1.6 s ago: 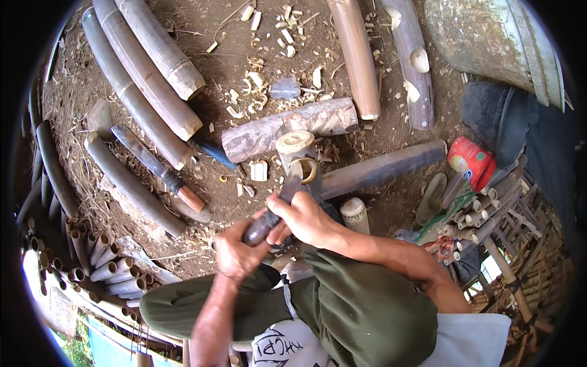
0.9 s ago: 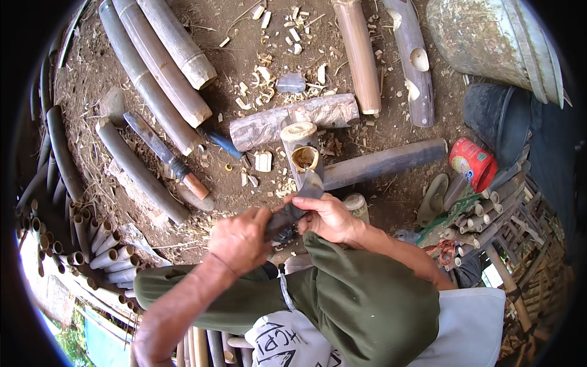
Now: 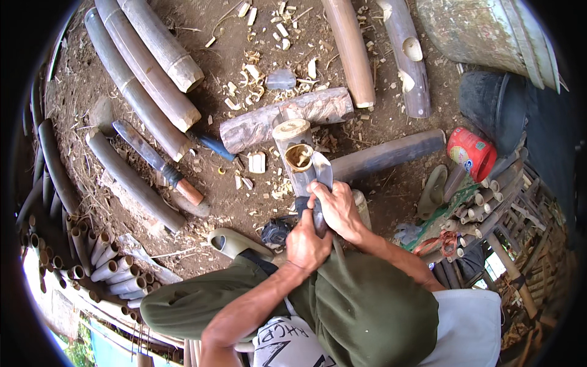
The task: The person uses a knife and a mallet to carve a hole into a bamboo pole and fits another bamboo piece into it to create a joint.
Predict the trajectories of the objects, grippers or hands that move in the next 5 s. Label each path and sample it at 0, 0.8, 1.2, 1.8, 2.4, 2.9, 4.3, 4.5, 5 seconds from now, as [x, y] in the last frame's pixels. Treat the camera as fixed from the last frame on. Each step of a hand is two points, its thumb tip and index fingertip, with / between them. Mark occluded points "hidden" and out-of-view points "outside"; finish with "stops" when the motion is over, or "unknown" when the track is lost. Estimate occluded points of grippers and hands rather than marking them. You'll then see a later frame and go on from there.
curved carving knife with dark handle: [320, 197] [253, 121] [337, 189] [346, 147] [341, 157] [344, 185] [345, 190] [334, 200] [326, 197]
left hand: [323, 232]/[307, 205] [293, 160]/[281, 160] [336, 235]/[309, 210] [303, 153]/[319, 151] [305, 162]/[324, 153] [330, 174]/[349, 172] [329, 173]/[345, 167] [320, 179]/[334, 193] [321, 172]/[325, 181]
right hand: [312, 190]/[309, 194] [314, 150]/[293, 153] [330, 202]/[321, 186] [328, 172]/[332, 166] [338, 177]/[338, 168] [353, 194]/[350, 176] [356, 199]/[354, 182] [340, 209]/[335, 200] [325, 205]/[324, 182]

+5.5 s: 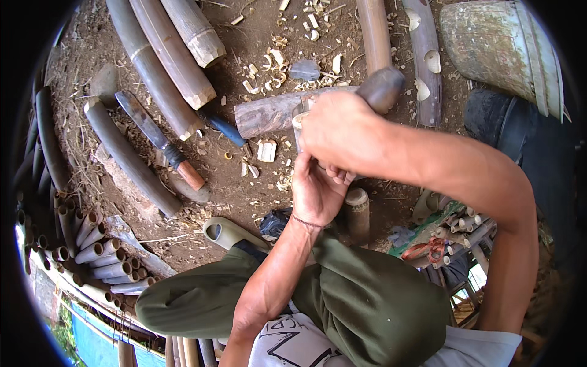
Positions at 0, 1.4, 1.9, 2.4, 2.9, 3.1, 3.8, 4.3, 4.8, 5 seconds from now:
curved carving knife with dark handle: [365, 103] [280, 183] [280, 192] [281, 200] [327, 189] [286, 200] [286, 198] [328, 190] [285, 168] [255, 96]
left hand: [302, 146]/[331, 144] [267, 206]/[260, 191] [311, 144]/[302, 150] [261, 214]/[262, 200] [327, 221]/[313, 199] [259, 209]/[265, 199] [256, 208]/[261, 196] [334, 220]/[319, 195] [261, 172]/[257, 165] [305, 136]/[296, 137]
right hand: [335, 156]/[337, 149] [288, 163]/[279, 177] [337, 143]/[324, 141] [298, 186]/[286, 191] [320, 175]/[316, 181] [303, 185]/[289, 186] [309, 186]/[292, 187] [324, 179]/[321, 181] [306, 158]/[291, 152] [331, 143]/[317, 137]

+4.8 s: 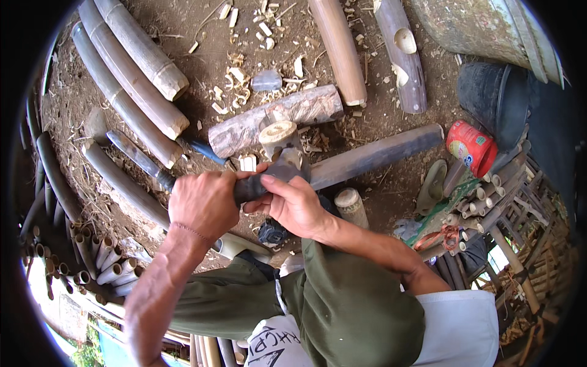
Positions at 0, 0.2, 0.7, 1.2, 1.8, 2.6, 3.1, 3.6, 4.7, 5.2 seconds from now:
curved carving knife with dark handle: [254, 186] [208, 127] [328, 191] [321, 166] [347, 141] [300, 201] [332, 187] [302, 203] [319, 177] [252, 197]
left hand: [233, 193]/[229, 187] [262, 154]/[254, 158] [327, 243]/[293, 209] [311, 157]/[325, 171] [301, 163]/[323, 155] [294, 186]/[290, 194] [313, 173]/[336, 169] [292, 182]/[292, 198] [337, 236]/[320, 194] [238, 220]/[230, 202]
right hand: [270, 175]/[257, 171] [297, 153]/[277, 152] [320, 207]/[314, 190] [333, 177]/[331, 165] [341, 175]/[340, 166] [294, 211]/[296, 193] [349, 193]/[336, 183] [295, 215]/[294, 194] [313, 184]/[317, 179] [255, 181]/[246, 192]

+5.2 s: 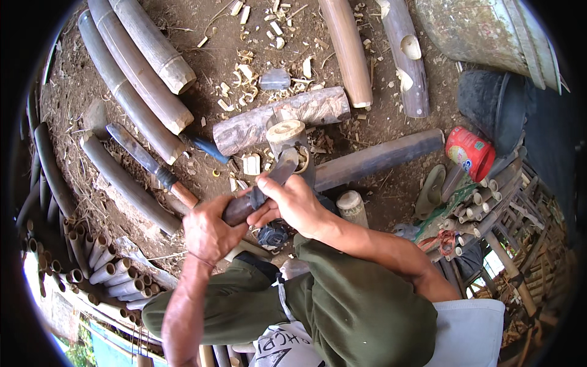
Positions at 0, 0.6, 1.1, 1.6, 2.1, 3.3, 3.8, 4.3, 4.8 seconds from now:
curved carving knife with dark handle: [259, 195] [277, 204] [291, 211] [271, 214] [332, 217] [373, 142] [369, 146] [327, 221] [335, 201]
left hand: [242, 218]/[235, 199] [267, 164]/[261, 170] [285, 236]/[280, 222] [242, 224]/[244, 217] [316, 233]/[315, 208] [314, 168]/[292, 151] [310, 172]/[294, 147] [308, 176]/[296, 151] [320, 163]/[296, 148]
right hand: [263, 178]/[252, 189] [309, 160]/[289, 161] [291, 199]/[288, 203] [284, 196]/[269, 199] [339, 214]/[339, 212] [355, 140]/[359, 131] [370, 127]/[369, 128] [322, 243]/[316, 235] [332, 219]/[330, 215]

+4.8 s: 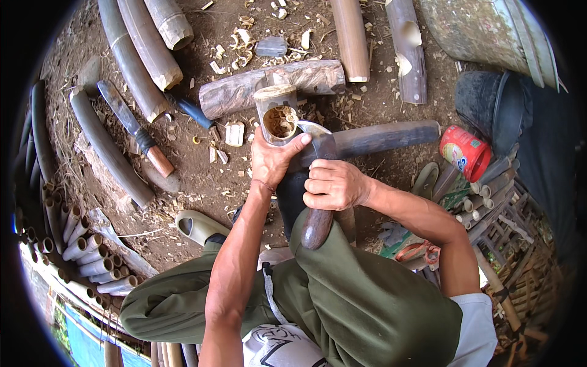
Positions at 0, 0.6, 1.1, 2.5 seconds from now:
curved carving knife with dark handle: [321, 179] [297, 191] [289, 172] outside
long grey-brown bamboo pole: [123, 50] [123, 50] [123, 50] [106, 38]
left hand: [309, 136]/[284, 122] [290, 147]/[281, 123] [287, 132]/[285, 127] [175, 96]/[143, 105]
right hand: [317, 200]/[314, 194] [307, 217]/[300, 209] [303, 196]/[299, 192] [267, 6]/outside

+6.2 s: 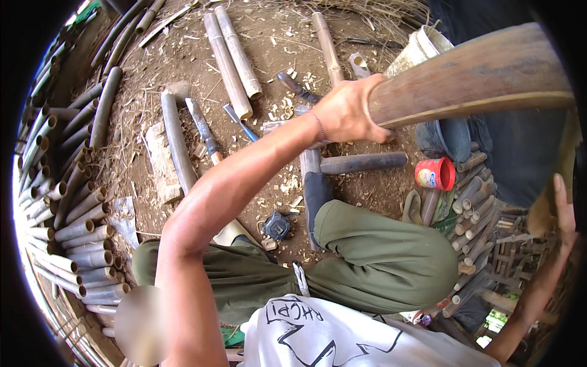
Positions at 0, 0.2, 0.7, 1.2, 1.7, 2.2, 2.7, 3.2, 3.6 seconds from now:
long grey-brown bamboo pole: [427, 92] [393, 97] [393, 97] [393, 97] [385, 81] [412, 70] [415, 106] [354, 134] [357, 130]
blue-handled chisel: [244, 126] [231, 116] [238, 135] [307, 186] [317, 135] [314, 161] [324, 171] [343, 189] [343, 189]
wooden club mallet: hidden [479, 175] [346, 208] [346, 208] [346, 208] [346, 208] [346, 208] [346, 208] hidden
left hand: [378, 137]/[382, 94] [278, 144]/[276, 127] [252, 140]/[240, 148] [324, 211]/[298, 196] [383, 125]/[358, 70] [401, 126]/[387, 78] [364, 144]/[355, 96] [365, 157]/[362, 122] [363, 154]/[360, 120]

